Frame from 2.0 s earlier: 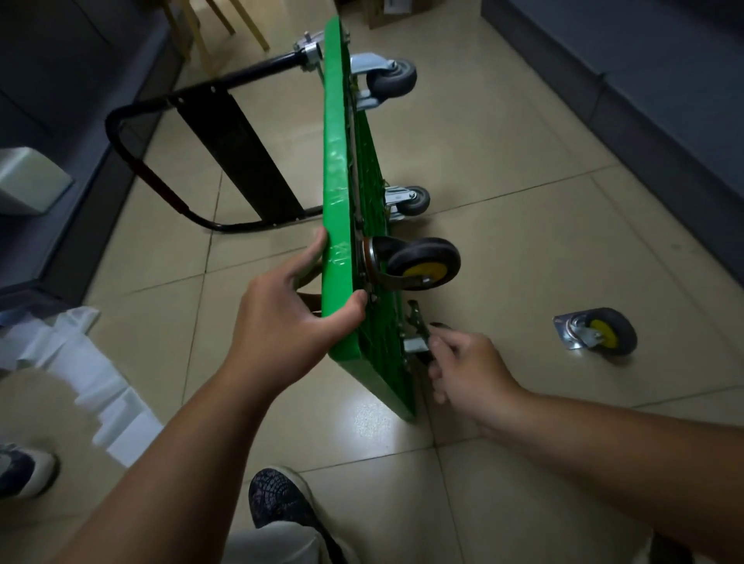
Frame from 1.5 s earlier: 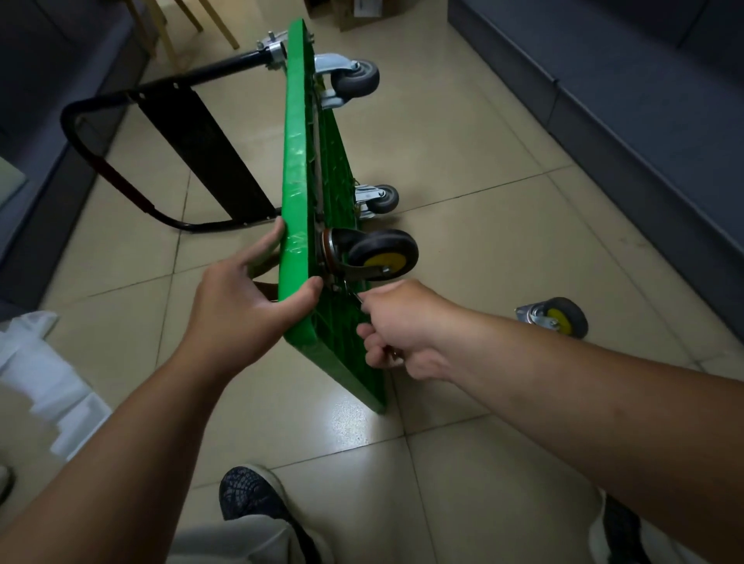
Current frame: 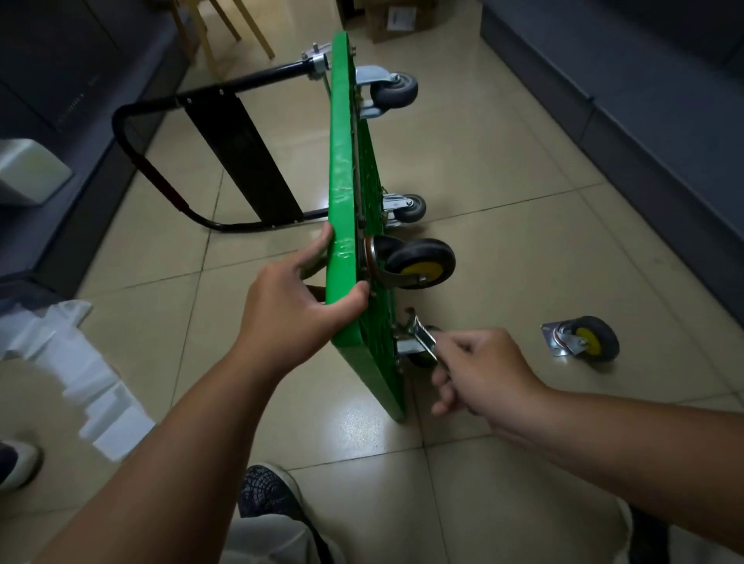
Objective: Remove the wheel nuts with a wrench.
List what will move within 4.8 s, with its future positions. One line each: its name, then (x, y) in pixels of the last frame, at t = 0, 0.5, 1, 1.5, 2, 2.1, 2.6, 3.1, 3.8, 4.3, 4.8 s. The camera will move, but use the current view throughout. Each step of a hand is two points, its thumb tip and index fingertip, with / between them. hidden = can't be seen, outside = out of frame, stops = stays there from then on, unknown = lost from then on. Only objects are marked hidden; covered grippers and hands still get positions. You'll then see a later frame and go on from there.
silver open-end wrench: (428, 343) (401, 321) (392, 346) (390, 348) (400, 331) (414, 348) (416, 331) (394, 344) (404, 341) (411, 322) (403, 337)
right hand: (435, 338)/(424, 356) (406, 318)/(390, 309) (381, 325)/(363, 321) (385, 344)/(366, 327) (423, 352)/(404, 319) (428, 358)/(408, 336) (408, 314)/(400, 316) (382, 321)/(369, 320) (414, 357)/(397, 321) (405, 311)/(399, 316) (386, 317)/(370, 318)

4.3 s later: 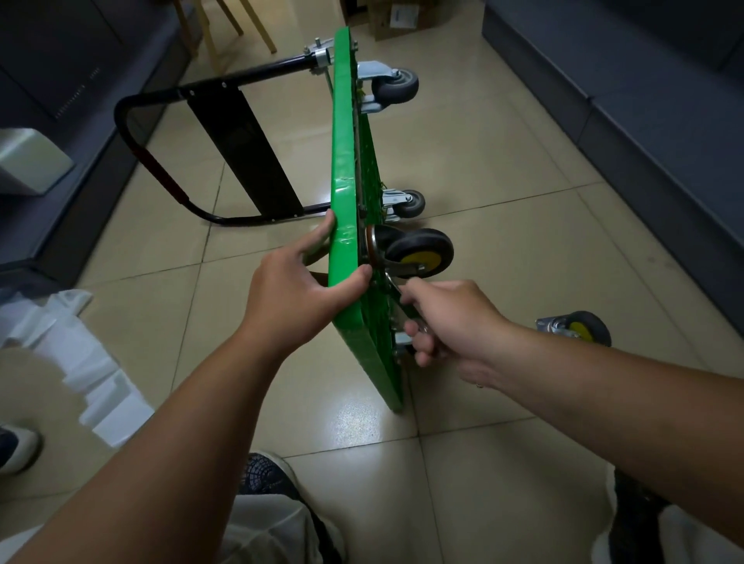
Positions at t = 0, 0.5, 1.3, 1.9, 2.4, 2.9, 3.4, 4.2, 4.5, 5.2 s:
silver open-end wrench: (407, 307) (399, 322) (393, 310) (407, 324) (391, 311) (388, 336) (391, 314) (405, 311) (387, 315) (391, 329)
right hand: (402, 297)/(396, 301) (383, 302)/(368, 303) (405, 328)/(391, 291) (397, 299)/(386, 296) (380, 294)/(368, 306) (386, 338)/(376, 301) (403, 336)/(392, 300) (388, 288)/(384, 295) (377, 297)/(369, 302) (393, 344)/(387, 307)

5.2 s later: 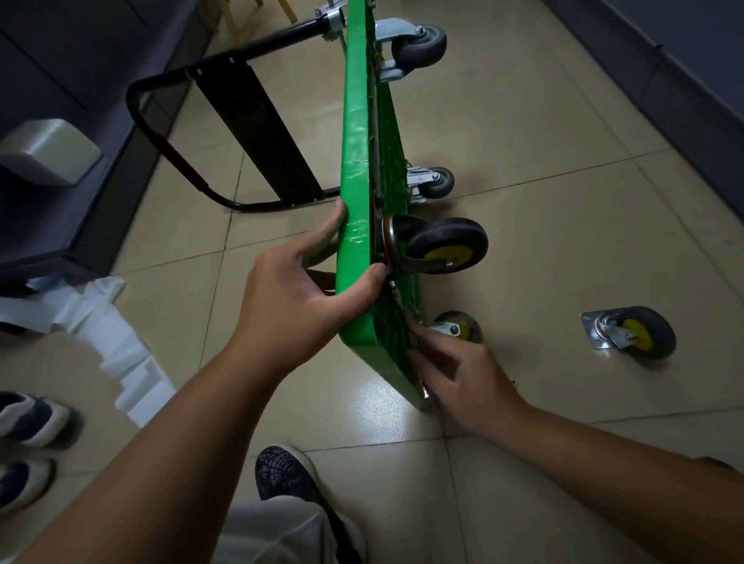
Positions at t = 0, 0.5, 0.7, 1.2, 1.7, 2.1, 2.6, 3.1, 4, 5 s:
silver open-end wrench: (410, 336) (458, 343) (450, 326) (413, 334) (407, 350) (399, 346) (415, 323) (368, 351) (339, 362) (386, 346)
left hand: (382, 269)/(337, 193) (382, 270)/(338, 190) (382, 270)/(338, 191) (386, 269)/(338, 192) (383, 269)/(339, 195) (378, 271)/(337, 196) (362, 289)/(321, 203) (287, 290)/(273, 213) stops
right hand: (413, 354)/(405, 311) (461, 350)/(451, 328) (442, 318)/(439, 308) (404, 316)/(398, 301) (400, 347)/(386, 314) (390, 345)/(381, 307) (421, 334)/(413, 316) (373, 359)/(365, 366) (334, 340)/(323, 378) (382, 347)/(383, 375)

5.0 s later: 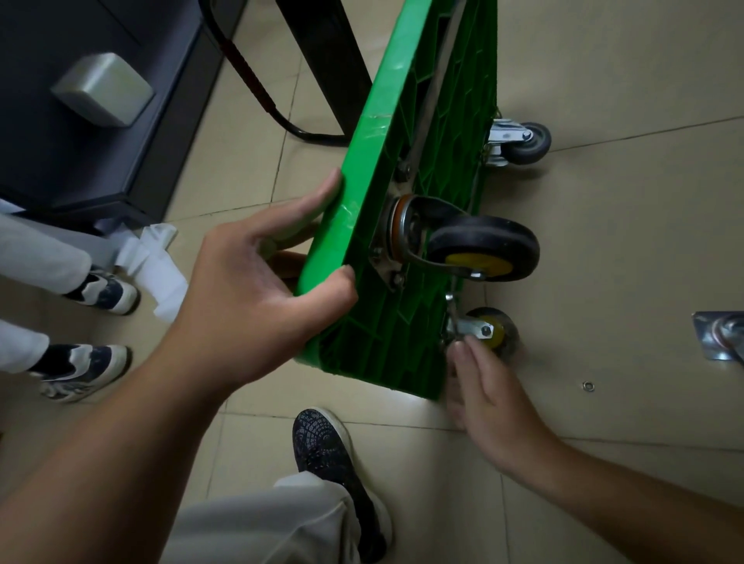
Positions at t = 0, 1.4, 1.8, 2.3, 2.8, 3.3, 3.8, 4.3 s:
silver open-end wrench: (456, 340) (398, 363) (427, 305) (417, 383) (398, 372) (410, 358) (449, 305) (429, 368)
left hand: (349, 269)/(336, 163) (356, 271)/(341, 168) (351, 271)/(340, 171) (363, 269)/(351, 162) (363, 269)/(352, 165) (361, 268)/(352, 163) (366, 268)/(354, 161) (366, 262)/(355, 159)
right hand: (453, 341)/(448, 373) (387, 331)/(362, 364) (414, 316)/(411, 317) (401, 342)/(394, 387) (385, 322)/(352, 356) (389, 333)/(380, 363) (437, 315)/(444, 320) (417, 346)/(408, 387)

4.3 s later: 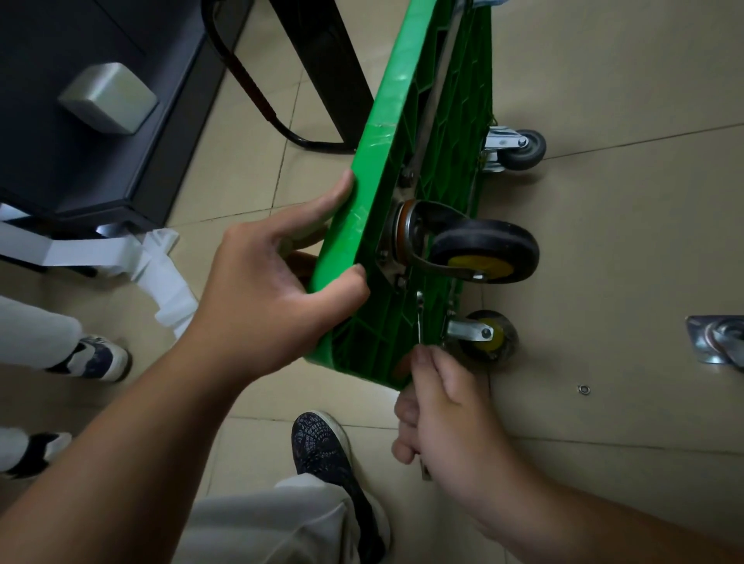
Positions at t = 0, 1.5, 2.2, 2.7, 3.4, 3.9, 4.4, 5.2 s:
silver open-end wrench: (422, 366) (433, 308) (438, 361) (417, 363) (445, 306) (420, 367) (411, 367) (457, 325)
left hand: (360, 263)/(351, 166) (358, 262)/(346, 167) (367, 261)/(353, 164) (363, 259)/(354, 164) (367, 262)/(355, 165) (374, 259)/(363, 161) stops
right hand: (411, 346)/(401, 385) (423, 320)/(434, 330) (442, 359)/(426, 329) (415, 344)/(412, 338) (447, 318)/(440, 303) (415, 343)/(412, 345) (410, 332)/(404, 340) (448, 338)/(446, 324)

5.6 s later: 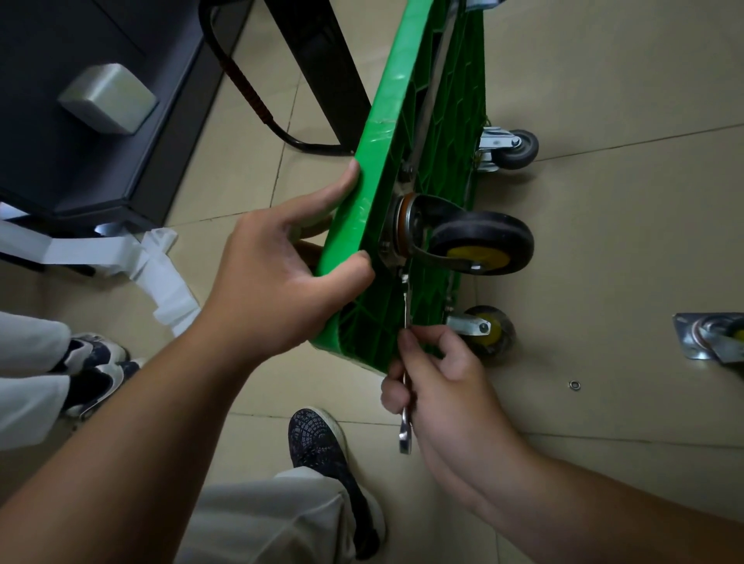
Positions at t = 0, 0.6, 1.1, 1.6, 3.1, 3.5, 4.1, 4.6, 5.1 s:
silver open-end wrench: (406, 358) (402, 355) (435, 292) (414, 362) (410, 354) (405, 354) (435, 294) (415, 355) (420, 336)
right hand: (403, 331)/(399, 340) (400, 322)/(399, 334) (435, 308)/(431, 294) (407, 334)/(403, 344) (404, 316)/(392, 326) (401, 315)/(399, 328) (439, 311)/(434, 301) (409, 314)/(392, 344) (406, 322)/(398, 337)

